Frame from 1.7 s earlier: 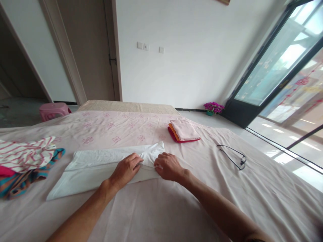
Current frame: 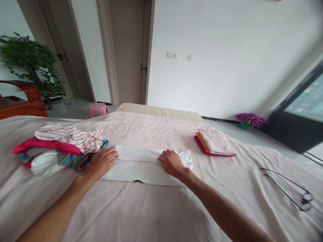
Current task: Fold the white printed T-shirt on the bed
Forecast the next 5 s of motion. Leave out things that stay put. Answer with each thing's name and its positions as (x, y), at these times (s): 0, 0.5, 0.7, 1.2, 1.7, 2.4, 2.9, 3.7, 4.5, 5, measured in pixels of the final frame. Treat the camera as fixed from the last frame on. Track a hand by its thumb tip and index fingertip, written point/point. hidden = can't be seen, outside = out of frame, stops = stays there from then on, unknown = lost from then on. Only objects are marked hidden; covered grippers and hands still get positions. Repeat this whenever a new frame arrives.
white printed T-shirt: (142, 165) (143, 165) (143, 165) (149, 167) (145, 167) (150, 166) (153, 168) (147, 168) stops
left hand: (112, 158)/(117, 159) (112, 157)/(116, 158) (111, 158)/(116, 161) (158, 158)/(156, 149) (127, 151)/(123, 143) (142, 158)/(141, 149) (153, 159)/(155, 155) (179, 176)/(183, 177) (187, 184)/(189, 182) (190, 185)/(191, 184)
right hand: (163, 161)/(159, 161) (165, 161)/(159, 161) (165, 160)/(160, 161) (160, 157)/(158, 149) (160, 158)/(160, 148) (162, 158)/(160, 151) (198, 155)/(193, 148) (192, 155)/(186, 151) (193, 149)/(188, 147) (191, 151)/(188, 147)

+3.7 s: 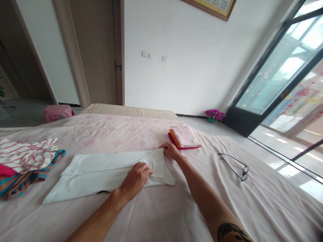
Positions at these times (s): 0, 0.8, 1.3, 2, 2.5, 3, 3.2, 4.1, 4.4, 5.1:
white printed T-shirt: (116, 173) (116, 173) (115, 173) (112, 174) (112, 174) (119, 172) (119, 172) (118, 171) (117, 171) (131, 171)
left hand: (149, 174)/(153, 175) (156, 181)/(158, 178) (158, 181)/(159, 180) (147, 169)/(149, 170) (141, 174)/(143, 173) (119, 164)/(124, 160) (109, 167)/(110, 156) (76, 167)/(65, 171) (77, 167)/(71, 171) (117, 161)/(116, 160)
right hand: (164, 151)/(158, 149) (164, 146)/(160, 144) (163, 148)/(161, 144) (150, 155)/(149, 146) (149, 157)/(150, 148) (140, 162)/(138, 153) (133, 168)/(130, 157) (133, 170)/(132, 158) (133, 170)/(132, 159) (136, 167)/(133, 160)

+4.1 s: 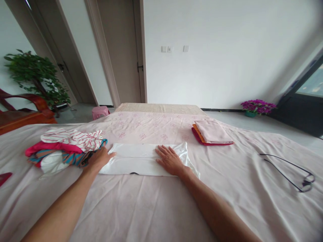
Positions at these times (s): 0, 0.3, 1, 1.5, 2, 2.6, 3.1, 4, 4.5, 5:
white printed T-shirt: (144, 160) (144, 160) (156, 161) (159, 160) (158, 160) (159, 160) (160, 160) (160, 160) (158, 160) (169, 160)
left hand: (114, 153)/(108, 155) (115, 152)/(111, 155) (143, 150)/(143, 150) (148, 149)/(148, 154) (154, 163)/(155, 151) (156, 155)/(152, 151) (151, 153)/(152, 152) (157, 159)/(157, 150) (142, 156)/(140, 153) (162, 145)/(159, 141)
right hand: (157, 160)/(156, 150) (157, 160)/(156, 150) (159, 158)/(157, 152) (162, 154)/(159, 152) (158, 159)/(157, 150) (161, 154)/(159, 150) (162, 155)/(159, 151) (158, 160)/(157, 149) (164, 161)/(163, 150) (172, 148)/(166, 146)

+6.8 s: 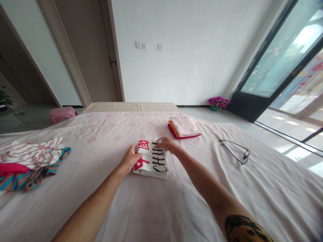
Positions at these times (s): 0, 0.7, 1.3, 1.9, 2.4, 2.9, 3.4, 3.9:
white printed T-shirt: (151, 159) (133, 155) (132, 154) (133, 152) (131, 153) (135, 152) (133, 157) (134, 157)
left hand: (139, 152)/(136, 142) (118, 177)/(122, 176) (126, 172)/(127, 173) (125, 164)/(121, 168) (125, 173)/(132, 169) (129, 172)/(135, 170) (123, 173)/(129, 174) (125, 173)/(126, 175)
right hand: (156, 146)/(156, 143) (145, 168)/(136, 162) (135, 158)/(134, 158) (135, 168)/(132, 163) (145, 159)/(138, 152) (152, 146)/(151, 145) (153, 153)/(152, 151) (153, 151)/(153, 147)

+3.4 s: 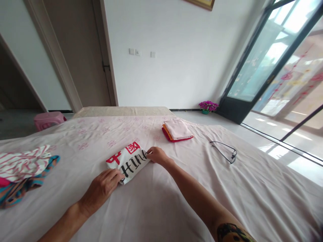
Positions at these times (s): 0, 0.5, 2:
right hand: (148, 156)/(147, 154) (149, 155)/(148, 151) (139, 155)/(136, 157)

